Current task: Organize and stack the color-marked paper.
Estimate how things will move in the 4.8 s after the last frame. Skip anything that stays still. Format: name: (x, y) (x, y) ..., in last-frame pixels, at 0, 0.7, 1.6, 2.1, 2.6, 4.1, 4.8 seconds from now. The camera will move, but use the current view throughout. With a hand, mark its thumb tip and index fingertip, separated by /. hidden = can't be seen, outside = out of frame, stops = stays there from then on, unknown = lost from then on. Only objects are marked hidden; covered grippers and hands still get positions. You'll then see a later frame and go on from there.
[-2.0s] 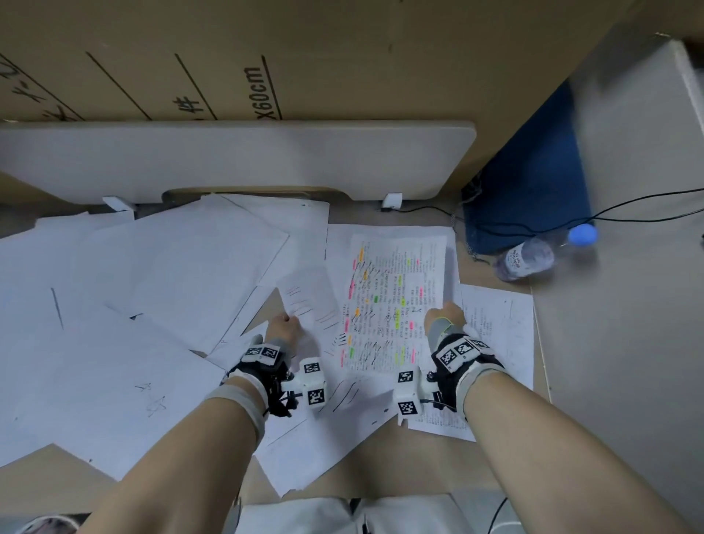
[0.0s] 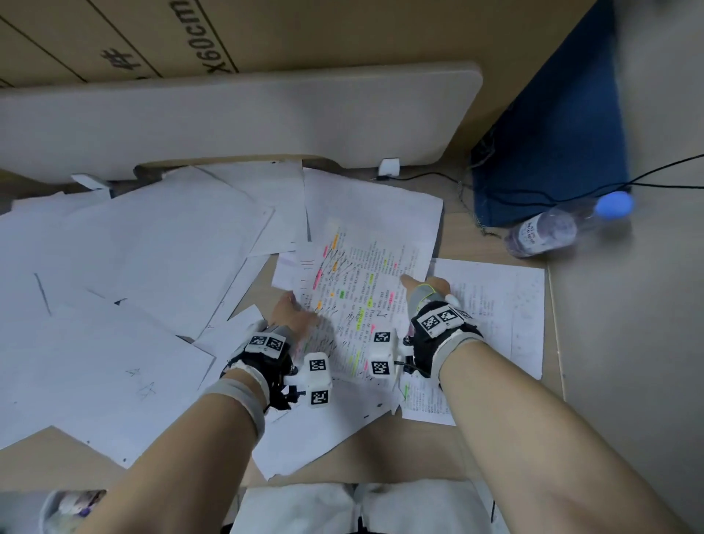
stack of white and color-marked papers: (357, 299) (359, 308) (371, 343) (442, 338) (459, 349) (338, 305) (372, 338)
white printed sheet: (493, 325) (493, 325) (493, 325) (493, 325) (493, 325) (400, 223) (351, 184)
left hand: (314, 322)/(298, 310) (299, 292)/(299, 296) (337, 338)/(335, 329) (400, 333)/(392, 319) (396, 337)/(392, 316) (293, 312)/(292, 306) (313, 186)/(307, 178)
right hand: (404, 275)/(414, 283) (445, 283)/(430, 290) (405, 313)/(432, 323) (469, 328)/(477, 331) (487, 340)/(502, 337) (427, 260)/(427, 266) (397, 151)/(390, 130)

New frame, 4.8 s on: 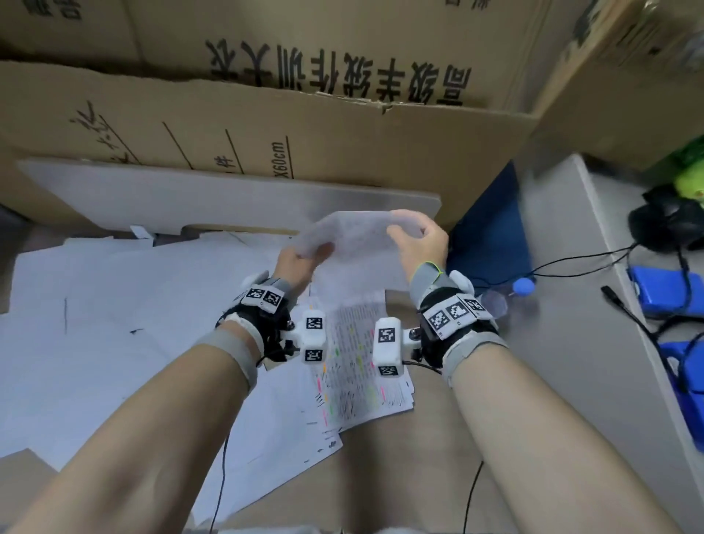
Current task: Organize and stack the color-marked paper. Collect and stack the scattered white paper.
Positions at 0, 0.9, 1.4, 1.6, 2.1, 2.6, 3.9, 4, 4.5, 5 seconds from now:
stack of white and color-marked papers: (361, 363) (350, 342) (345, 344) (325, 350) (224, 419) (127, 424) (78, 400) (73, 400) outside (16, 327)
left hand: (333, 248)/(328, 244) (325, 332)/(316, 347) (319, 343)/(314, 344) (295, 350)/(292, 355) (191, 445)/(189, 451) (93, 449)/(103, 452) (59, 408)/(61, 413) (42, 413)/(48, 410) outside outside
right hand: (391, 232)/(387, 220) (370, 335)/(395, 340) (380, 326)/(387, 332) (364, 334)/(367, 334) (267, 373)/(267, 377) (177, 379)/(178, 377) (111, 384)/(139, 372) (109, 385)/(139, 371) (28, 381)/(32, 373) (93, 341)/(106, 329)

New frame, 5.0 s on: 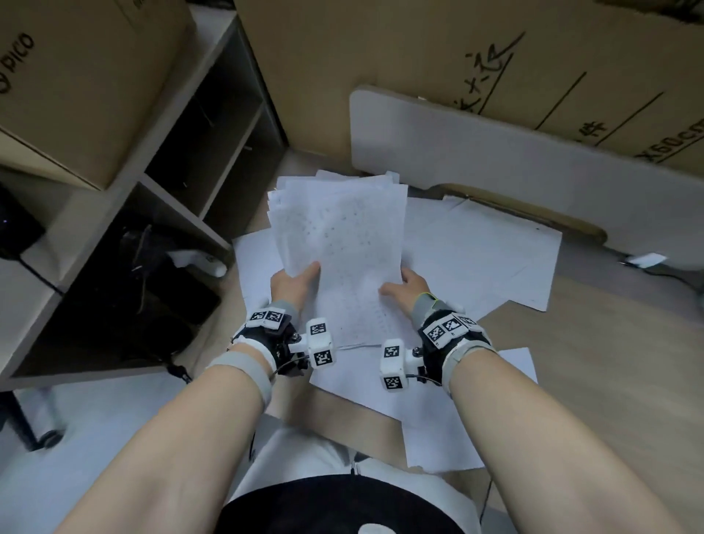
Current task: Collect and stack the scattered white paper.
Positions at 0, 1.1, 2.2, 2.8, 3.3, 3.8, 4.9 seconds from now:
stack of white and color-marked papers: (344, 262) (328, 293) (330, 294) (385, 302) (512, 415) (532, 449) (453, 307)
left hand: (316, 264)/(307, 269) (299, 297)/(296, 296) (298, 290)/(294, 288) (329, 283)/(337, 277) (482, 386)/(467, 384) (508, 418)/(488, 405) (423, 287)/(422, 290)
right hand: (383, 289)/(384, 277) (472, 258)/(470, 254) (360, 282)/(381, 275) (413, 316)/(420, 316) (544, 451)/(551, 449) (564, 480)/(577, 475) (477, 340)/(492, 344)

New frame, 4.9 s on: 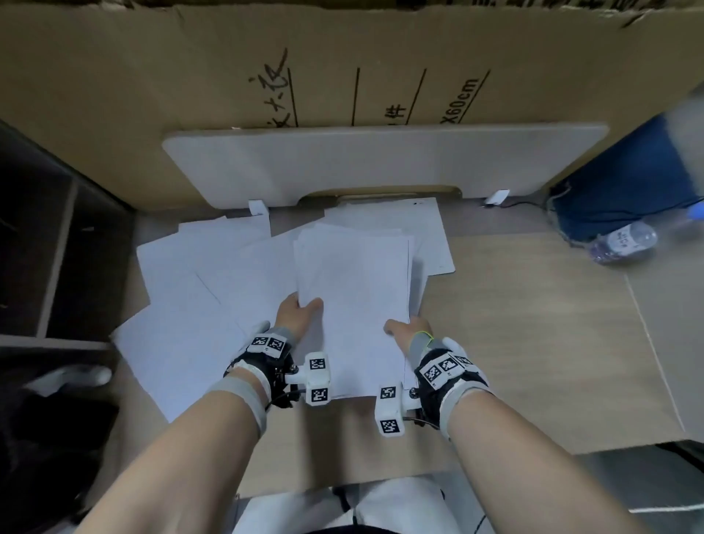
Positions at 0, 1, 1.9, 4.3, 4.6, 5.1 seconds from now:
stack of white and color-marked papers: (354, 308) (361, 299) (345, 272) (349, 321) (340, 325) (337, 330)
white sheet with rounded corners: (412, 229) (412, 229) (412, 229) (373, 250) (391, 241) (379, 238)
left hand: (319, 302)/(319, 306) (332, 310)/(327, 311) (308, 272)/(290, 261) (306, 327)/(302, 315) (296, 331)/(288, 327) (336, 270)/(313, 237)
right hand: (386, 330)/(404, 325) (389, 315)/(402, 311) (394, 300)/(429, 305) (412, 281)/(415, 298) (434, 268)/(430, 274) (409, 236)/(415, 264)

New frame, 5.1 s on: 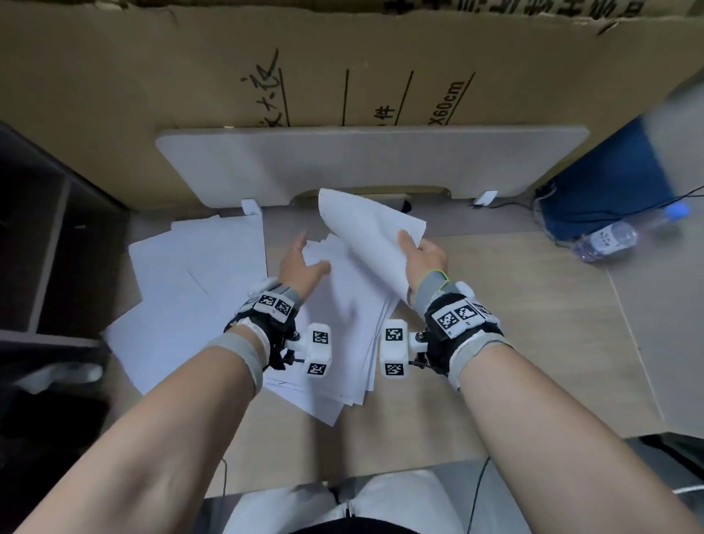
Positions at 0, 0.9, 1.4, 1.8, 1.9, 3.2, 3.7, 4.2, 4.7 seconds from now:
stack of white and color-marked papers: (341, 325) (341, 325) (344, 315) (338, 312) (335, 312) (328, 329) (283, 372) (190, 388) (187, 367)
white sheet with rounded corners: (372, 237) (365, 293) (368, 306) (356, 300) (348, 298) hidden hidden hidden hidden
left hand: (329, 267)/(307, 235) (327, 278)/(315, 264) (346, 274)/(334, 256) (328, 289)/(323, 292) (306, 295)/(306, 294) (297, 331)/(296, 325) (271, 354)/(259, 371) (164, 388)/(164, 388) (165, 372)/(165, 364)
right hand: (400, 234)/(406, 260) (397, 254)/(397, 278) (404, 279)/(396, 266) (411, 279)/(408, 278) (404, 279)/(404, 279) (353, 328)/(362, 326) (308, 333)/(310, 328) (214, 346)/(241, 333) (222, 346)/(256, 327)

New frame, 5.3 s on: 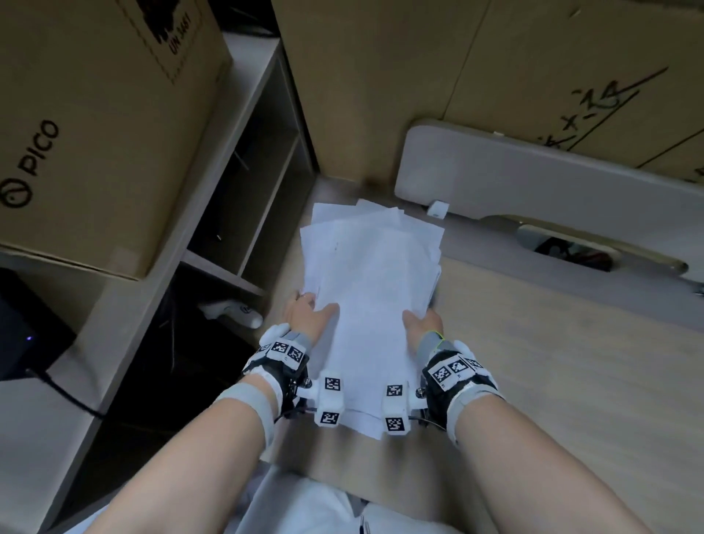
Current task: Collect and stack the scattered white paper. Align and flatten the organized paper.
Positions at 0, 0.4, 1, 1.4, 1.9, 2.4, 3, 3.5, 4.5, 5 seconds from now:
stack of white and color-marked papers: (368, 314) (372, 294) (366, 285) (381, 307) (396, 335) (444, 317) (528, 306) (515, 317) (511, 325) (569, 260)
left hand: (335, 307)/(325, 310) (329, 280)/(322, 272) (335, 263)/(326, 260) (357, 283)/(336, 285) (377, 322)/(357, 313) (402, 313)/(397, 305) (488, 320)/(459, 283) (473, 308)/(462, 292) (478, 319)/(462, 306) (534, 263)/(532, 255)
right hand: (407, 317)/(408, 315) (411, 296)/(423, 294) (398, 281)/(432, 275) (404, 303)/(438, 299) (416, 346)/(425, 341) (487, 346)/(488, 335) (569, 335)/(572, 322) (545, 344)/(557, 340) (548, 345)/(556, 340) (592, 276)/(594, 278)

